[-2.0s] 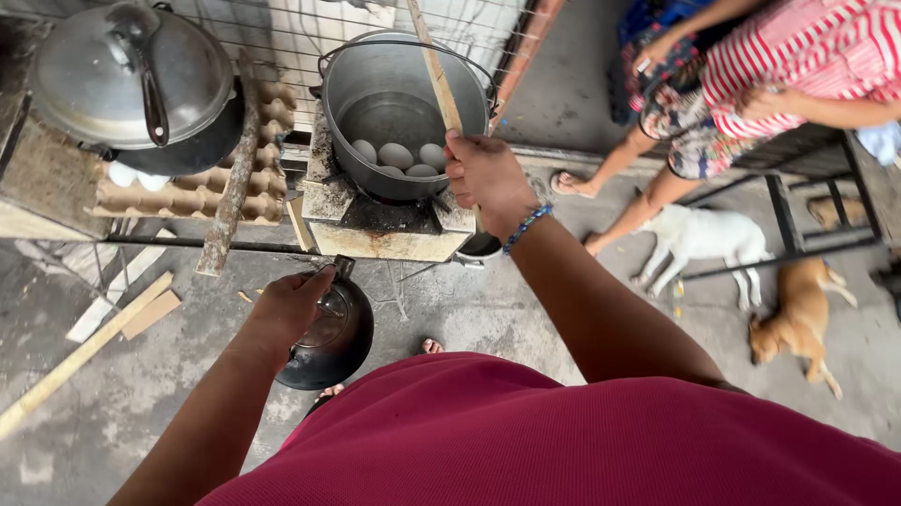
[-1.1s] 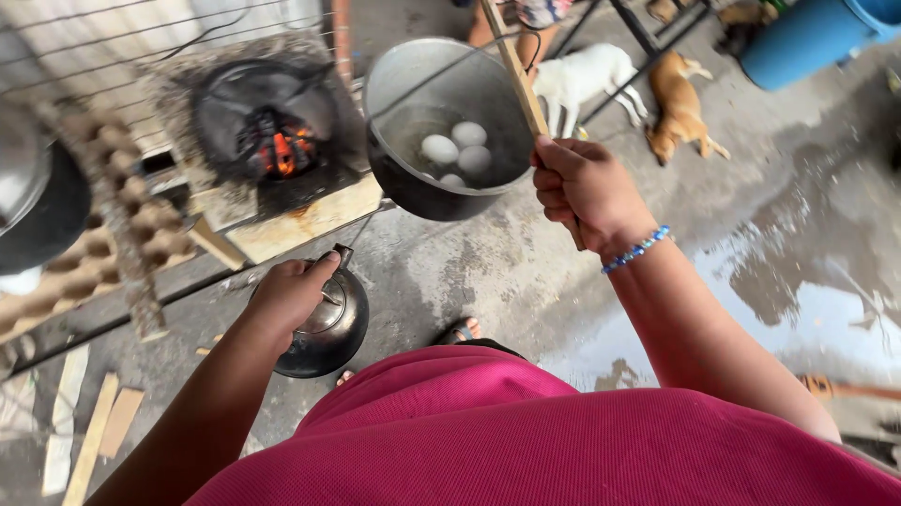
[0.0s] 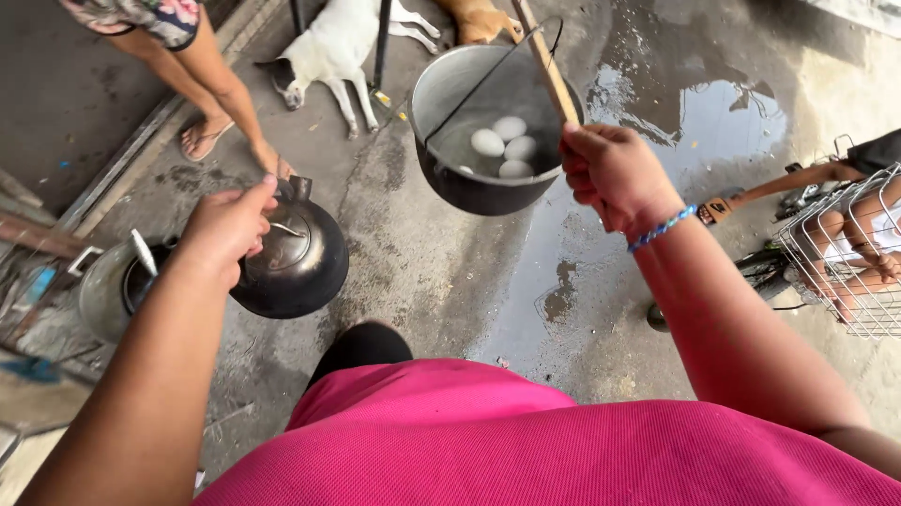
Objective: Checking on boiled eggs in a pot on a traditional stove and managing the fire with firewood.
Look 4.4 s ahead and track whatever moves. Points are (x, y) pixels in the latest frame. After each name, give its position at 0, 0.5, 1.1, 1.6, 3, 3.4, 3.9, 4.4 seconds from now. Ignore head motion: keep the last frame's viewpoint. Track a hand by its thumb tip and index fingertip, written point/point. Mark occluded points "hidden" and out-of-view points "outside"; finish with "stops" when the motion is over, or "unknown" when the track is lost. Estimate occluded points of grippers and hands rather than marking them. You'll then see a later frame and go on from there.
metal pot with eggs: (496, 129) (494, 48) outside outside outside outside outside hidden
blackened metal kettle: (289, 257) (314, 161) (299, 95) (317, 97) (329, 97) (299, 171) (260, 280) (137, 362)
thin flat wooden stick: (560, 96) outside outside outside outside (355, 74) (229, 185) (85, 273)
left hand: (271, 182)/(273, 208) (312, 86)/(309, 113) (283, 10)/(288, 44) (287, 21)/(298, 57) (293, 19)/(300, 57) (232, 117)/(256, 146) (171, 255)/(200, 278) (8, 369)/(50, 381)
right hand: (570, 125)/(574, 153) outside/(575, 17) outside outside (465, 20)/(458, 32) (401, 76)/(400, 88) (276, 154)/(276, 165) (162, 228)/(166, 242)

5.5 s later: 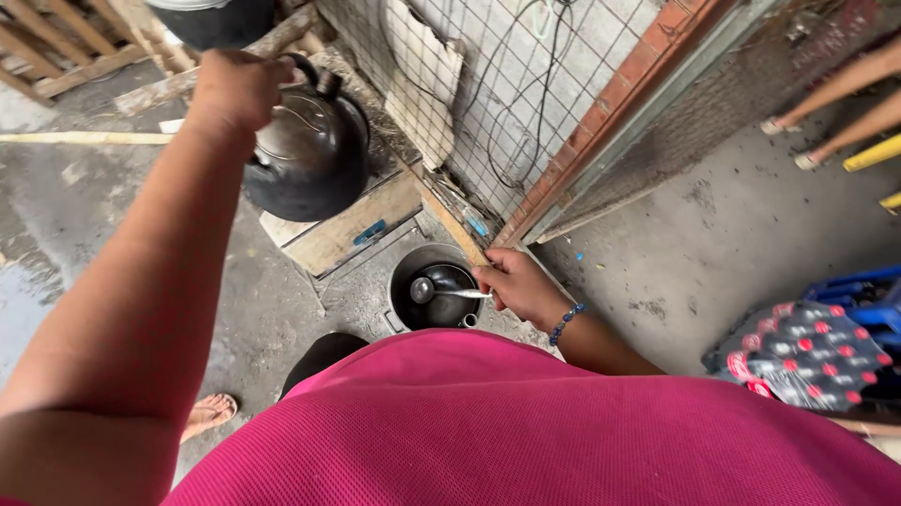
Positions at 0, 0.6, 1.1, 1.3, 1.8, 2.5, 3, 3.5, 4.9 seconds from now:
blackened metal kettle: (306, 155) (322, 132) (336, 146) (311, 161) stops
thin flat wooden stick: (448, 225) (442, 192) (444, 147) (421, 121) (263, 128) outside outside outside outside
left hand: (293, 61)/(288, 82) (332, 60)/(324, 73) (346, 89)/(338, 96) (292, 112)/(277, 98) (161, 158)/(172, 160) outside outside outside outside
right hand: (476, 269)/(479, 281) (447, 253)/(443, 260) (431, 234)/(428, 221) (411, 211)/(404, 196) (312, 214)/(299, 203) outside outside outside outside

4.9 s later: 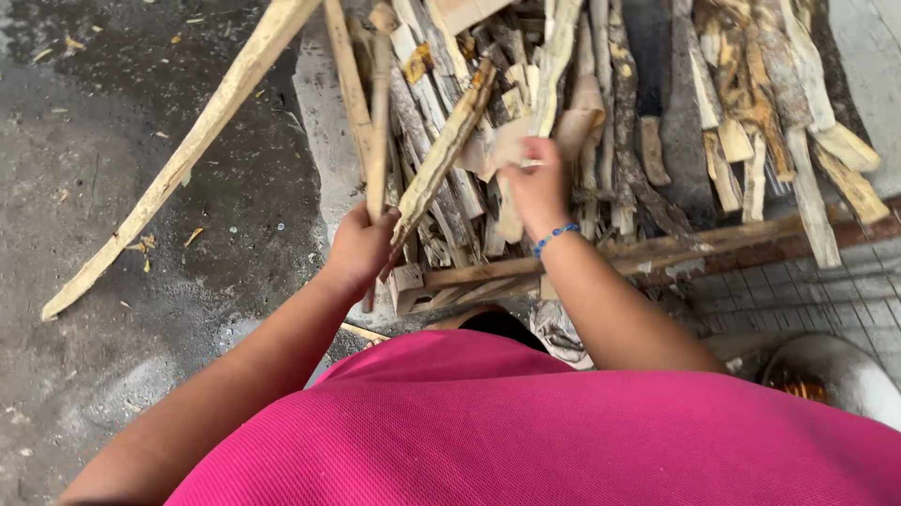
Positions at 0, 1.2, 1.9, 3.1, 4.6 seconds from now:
thin flat wooden stick: (377, 148) (387, 100) (464, 109) outside outside
thick split firewood piece: (442, 152) (442, 164) (590, 189) outside outside
left hand: (395, 210)/(390, 213) (400, 190)/(387, 181) (477, 187)/(472, 185) outside outside
right hand: (499, 172)/(505, 155) (429, 217)/(434, 216) (557, 238)/(564, 217) outside outside

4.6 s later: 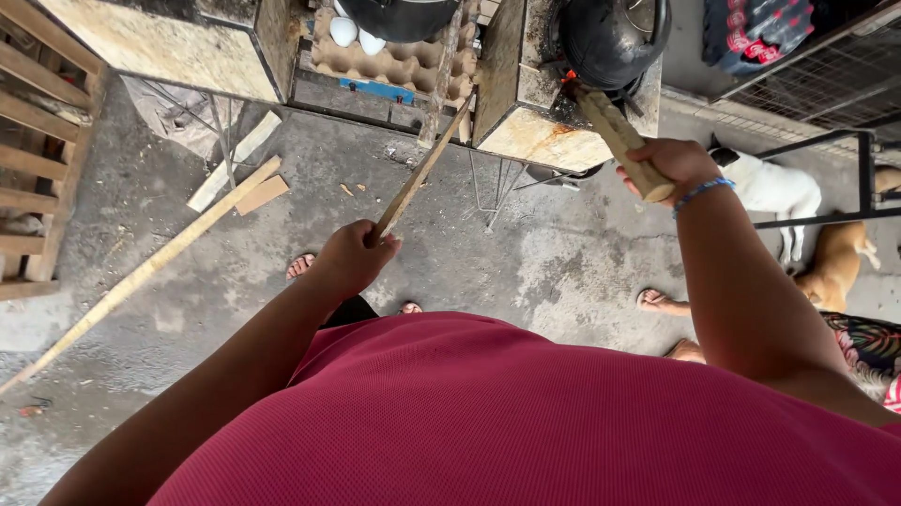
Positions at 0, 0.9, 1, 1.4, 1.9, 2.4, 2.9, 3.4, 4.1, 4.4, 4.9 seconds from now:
thin flat wooden stick: (418, 176) (423, 185) (424, 188) (425, 184) (427, 188) (422, 193) (416, 195) (409, 198) stops
thick split firewood piece: (618, 138) (615, 108) (620, 107) (644, 114) (637, 126) (611, 131) (606, 136) (594, 132) (586, 138) (595, 134) (613, 137)
left hand: (397, 243)/(382, 251) (410, 251)/(397, 262) (413, 254)/(400, 264) (409, 253)/(396, 267) (414, 254)/(400, 268) (415, 254)/(400, 269) (412, 260)/(401, 271) (404, 264)/(392, 275) stops
right hand: (632, 149)/(622, 146) (622, 105)/(619, 110) (633, 99)/(625, 108) (661, 109)/(640, 119) (650, 125)/(629, 133) (619, 130)/(602, 131) (619, 136)/(603, 139) (584, 129)/(581, 133) (580, 134)/(576, 134) (588, 137)/(592, 138) (616, 142)/(609, 137)

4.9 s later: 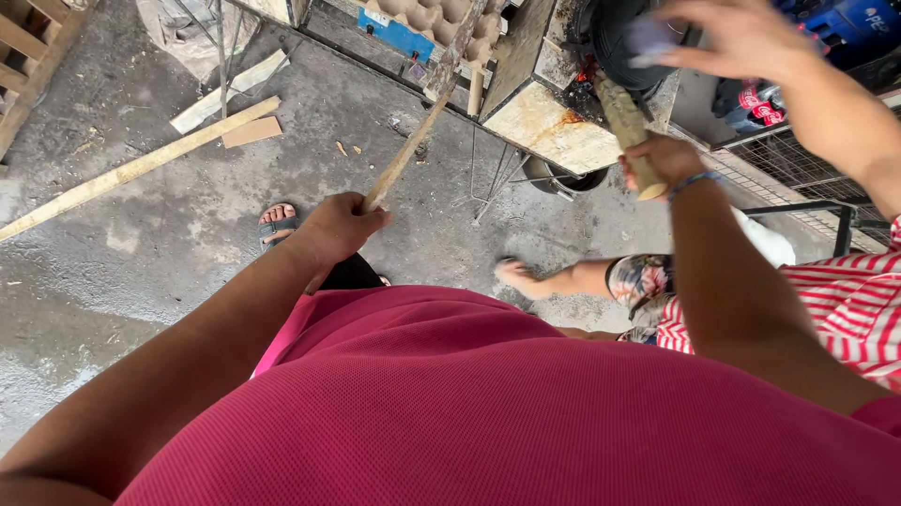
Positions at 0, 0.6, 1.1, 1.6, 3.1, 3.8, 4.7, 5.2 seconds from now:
thin flat wooden stick: (404, 155) (411, 161) (415, 150) (435, 144) (437, 141) (558, 106) (730, 77) outside
thick split firewood piece: (628, 134) (621, 130) (616, 125) (587, 102) (583, 103) (595, 85) stops
left hand: (391, 215)/(375, 227) (392, 216)/(378, 225) (395, 212)/(381, 224) (401, 217)/(384, 228) (404, 216)/(388, 228) (426, 152)/(446, 161) (458, 194)/(450, 201) (356, 197)/(356, 207)
right hand: (628, 149)/(623, 144) (620, 138)/(616, 144) (618, 134)/(606, 136) (590, 102)/(581, 106) (591, 102)/(565, 116) (439, 233)/(415, 223) (489, 184)/(485, 178) (435, 50)/(435, 53)

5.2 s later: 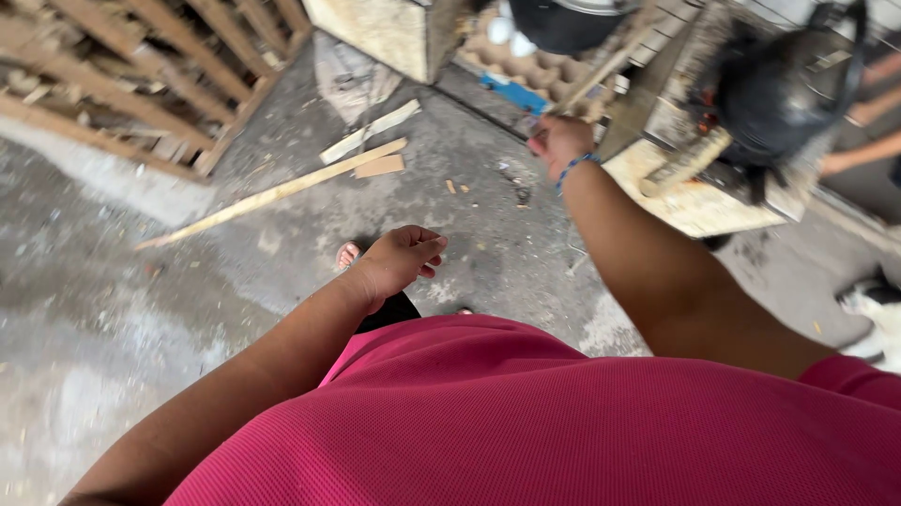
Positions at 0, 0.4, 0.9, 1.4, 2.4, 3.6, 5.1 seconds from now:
thin flat wooden stick: (608, 67) (589, 50) (587, 65) stops
left hand: (444, 242)/(443, 250) (419, 246)/(420, 254) (423, 220)/(423, 229) (452, 198)/(454, 197) (530, 236)/(573, 175) (530, 166)/(538, 204) (531, 196)/(536, 211)
right hand: (543, 113)/(542, 116) (541, 93)/(542, 93) (553, 136)/(561, 126) (492, 179)/(492, 159) (615, 176)/(512, 164) (537, 196)/(518, 200) (540, 196)/(524, 192)

